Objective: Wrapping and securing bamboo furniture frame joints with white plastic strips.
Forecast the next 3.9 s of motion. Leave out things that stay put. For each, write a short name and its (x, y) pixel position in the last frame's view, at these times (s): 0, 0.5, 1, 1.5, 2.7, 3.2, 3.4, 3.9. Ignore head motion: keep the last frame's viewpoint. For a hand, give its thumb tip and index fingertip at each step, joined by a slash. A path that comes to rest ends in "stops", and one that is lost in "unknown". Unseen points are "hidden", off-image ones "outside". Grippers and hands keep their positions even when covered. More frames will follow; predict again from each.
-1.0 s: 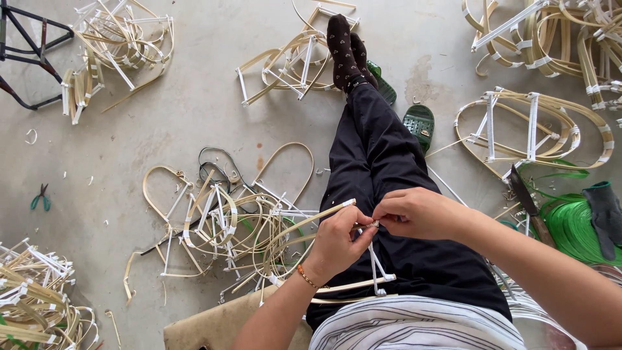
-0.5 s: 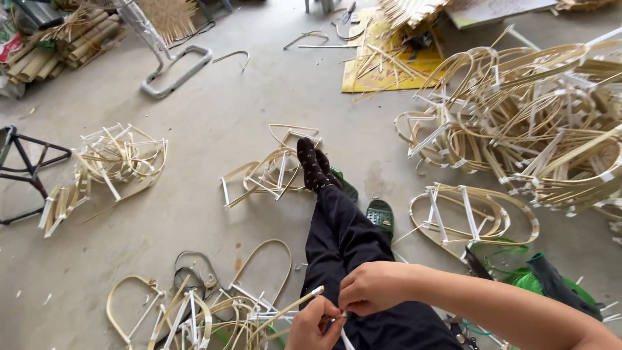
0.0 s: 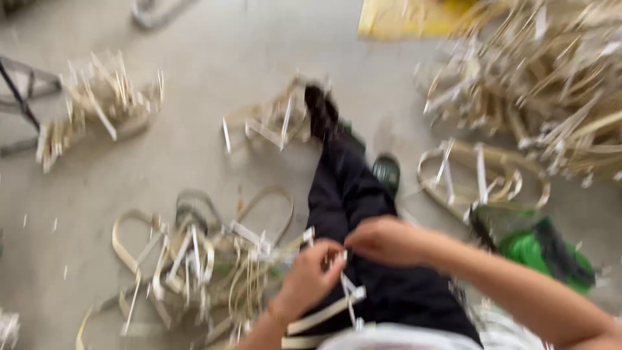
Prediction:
bamboo frame with white crossbars: (316, 290) (296, 288) (297, 290) (299, 291) (294, 298) (294, 299) (292, 291) (284, 275)
left hand: (344, 263)/(340, 254) (341, 268)/(335, 263) (341, 269)/(332, 267) (346, 275)/(335, 275) (332, 267)/(338, 255) (339, 268)/(345, 259) (336, 265)/(343, 254) (279, 218)/(285, 197)
right hand: (357, 256)/(348, 251) (348, 262)/(339, 254) (351, 268)/(341, 261) (357, 275)/(341, 265) (344, 272)/(338, 271) (346, 270)/(348, 274) (345, 272)/(347, 278) (332, 282)/(328, 266)

